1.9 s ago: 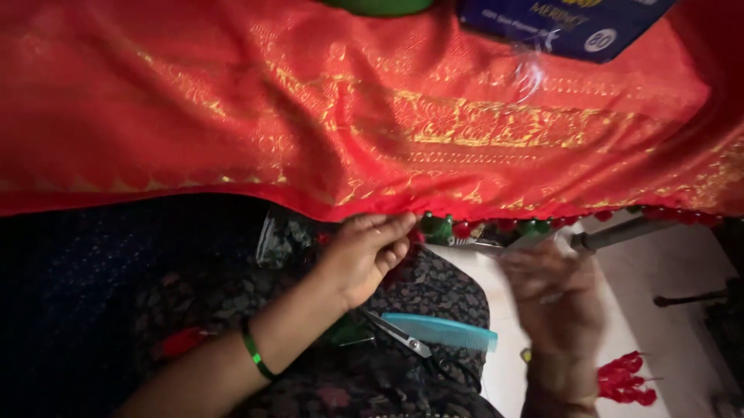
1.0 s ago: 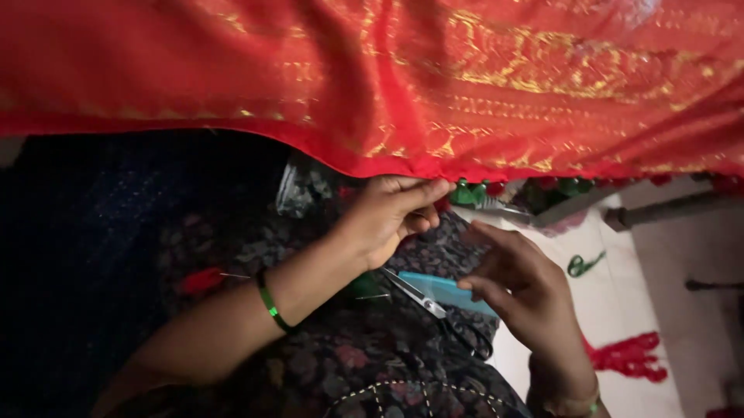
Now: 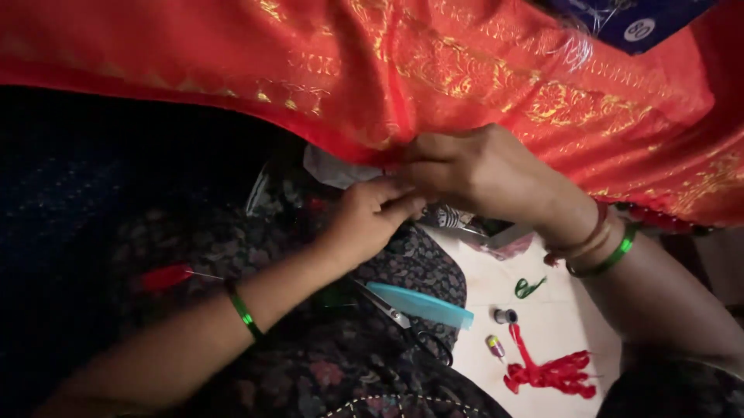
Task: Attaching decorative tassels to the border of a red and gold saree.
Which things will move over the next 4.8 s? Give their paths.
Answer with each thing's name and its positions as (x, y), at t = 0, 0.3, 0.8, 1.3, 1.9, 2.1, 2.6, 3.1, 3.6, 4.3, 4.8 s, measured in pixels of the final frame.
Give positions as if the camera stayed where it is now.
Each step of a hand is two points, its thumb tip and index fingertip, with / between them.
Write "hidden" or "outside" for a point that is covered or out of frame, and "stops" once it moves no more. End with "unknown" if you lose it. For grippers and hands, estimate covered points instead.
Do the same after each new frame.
red and gold saree: (389, 75) (392, 66) (399, 91) (408, 71) (388, 92) (390, 97) (395, 85) (388, 84) (387, 87) (378, 93) (379, 98)
left hand: (423, 204)/(423, 198) (416, 190)/(418, 178) (415, 203)/(420, 203) (415, 205)/(408, 206) (407, 208)/(413, 208) (405, 209)/(410, 204) (415, 207)/(414, 200) (413, 202)/(409, 199) (408, 193)/(403, 186) (405, 207)/(405, 205) (416, 211)/(422, 205)
right hand: (425, 192)/(407, 176) (424, 168)/(425, 157) (456, 213)/(453, 203) (425, 185)/(418, 173) (436, 214)/(438, 205) (447, 222)/(439, 213) (429, 201)/(411, 180) (434, 199)/(437, 190) (428, 197)/(422, 199) (420, 201)/(421, 202) (439, 218)/(435, 207)

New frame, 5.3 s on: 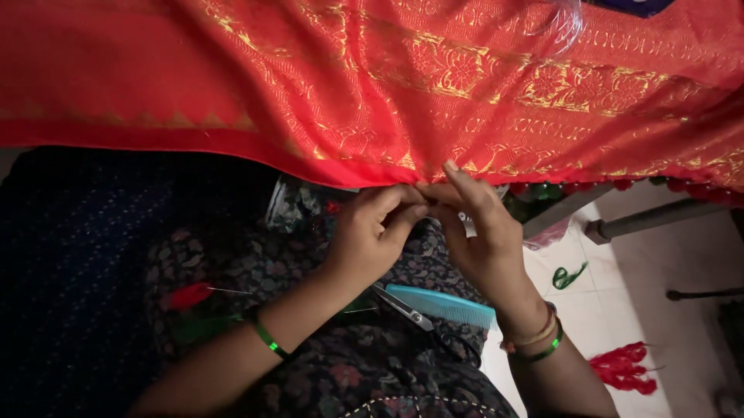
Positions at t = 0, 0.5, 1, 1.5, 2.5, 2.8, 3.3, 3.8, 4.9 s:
left hand: (424, 208)/(420, 203) (415, 200)/(414, 200) (416, 208)/(416, 207) (415, 221)/(414, 219) (411, 205)/(423, 187) (420, 198)/(414, 193) (416, 190)/(412, 191) (425, 206)/(422, 200) (412, 202)/(406, 196)
right hand: (446, 205)/(447, 165) (429, 201)/(424, 187) (444, 204)/(445, 195) (445, 199)/(445, 192) (444, 213)/(449, 208) (449, 208)/(444, 197) (453, 209)/(448, 197) (453, 197)/(450, 178) (434, 202)/(438, 188)

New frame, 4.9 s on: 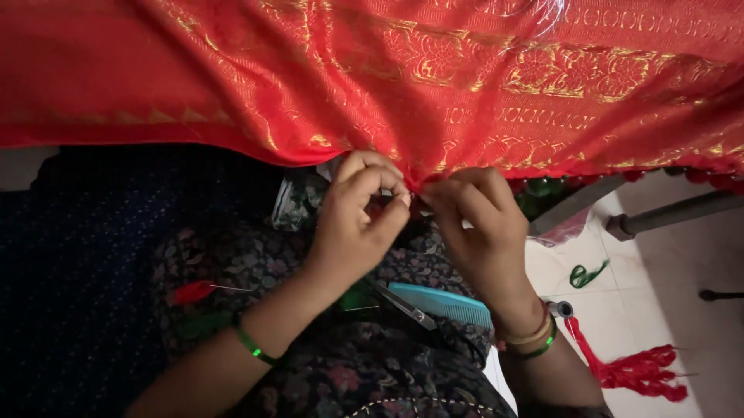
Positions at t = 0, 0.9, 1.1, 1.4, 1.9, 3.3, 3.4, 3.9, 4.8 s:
red and gold saree: (363, 75) (385, 79) (384, 79) (379, 82) (399, 87) (374, 83) (374, 83) (370, 86) (366, 87)
black-handled steel scissors: (421, 317) (421, 317) (421, 317) (421, 317) (435, 320) (469, 282) (467, 276) (494, 272) (486, 203)
bunch of red tassel threads: hidden hidden (422, 224) (411, 227) (416, 201) (395, 218) (396, 218) (377, 214) (371, 224)
left hand: (405, 201)/(398, 196) (418, 205)/(409, 203) (411, 193)/(414, 192) (399, 195)/(400, 194) (415, 209)/(409, 208) (395, 177)/(393, 179) (395, 177)/(394, 180) (412, 159)/(406, 134) (413, 181)/(421, 186)
right hand: (427, 201)/(430, 186) (436, 214)/(441, 210) (450, 212)/(456, 209) (447, 212)/(452, 210) (442, 307)/(445, 294) (484, 351)/(490, 339) (485, 346)/(488, 334) (504, 337)/(521, 327) (503, 262)/(514, 213)

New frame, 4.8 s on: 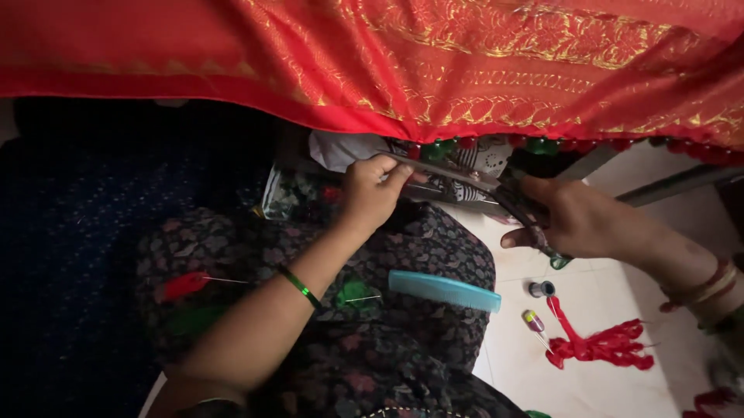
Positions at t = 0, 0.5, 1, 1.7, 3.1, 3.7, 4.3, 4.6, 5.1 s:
red and gold saree: (372, 52) (372, 52) (372, 52) (380, 66) (391, 78) (397, 76) (393, 77) (394, 72) (397, 55)
black-handled steel scissors: (486, 185) (480, 244) (451, 274) (462, 272) stops
bunch of red tassel threads: (369, 210) (365, 215) (334, 291) hidden hidden hidden hidden hidden hidden
left hand: (409, 165)/(417, 171) (369, 227)/(375, 236) (307, 325)/(321, 333) (356, 207)/(343, 201) (399, 199)/(394, 169) (400, 170)/(414, 171) (415, 202)/(417, 190) (415, 194)/(422, 197) (433, 187)/(443, 175)
right hand: (502, 242)/(510, 195) (502, 295)/(519, 280) (446, 290)/(448, 288) (457, 175)/(456, 165) (537, 249)/(541, 246) (432, 198)/(423, 202) (442, 210)/(438, 204) (428, 203)/(424, 202) (459, 183)/(469, 172)

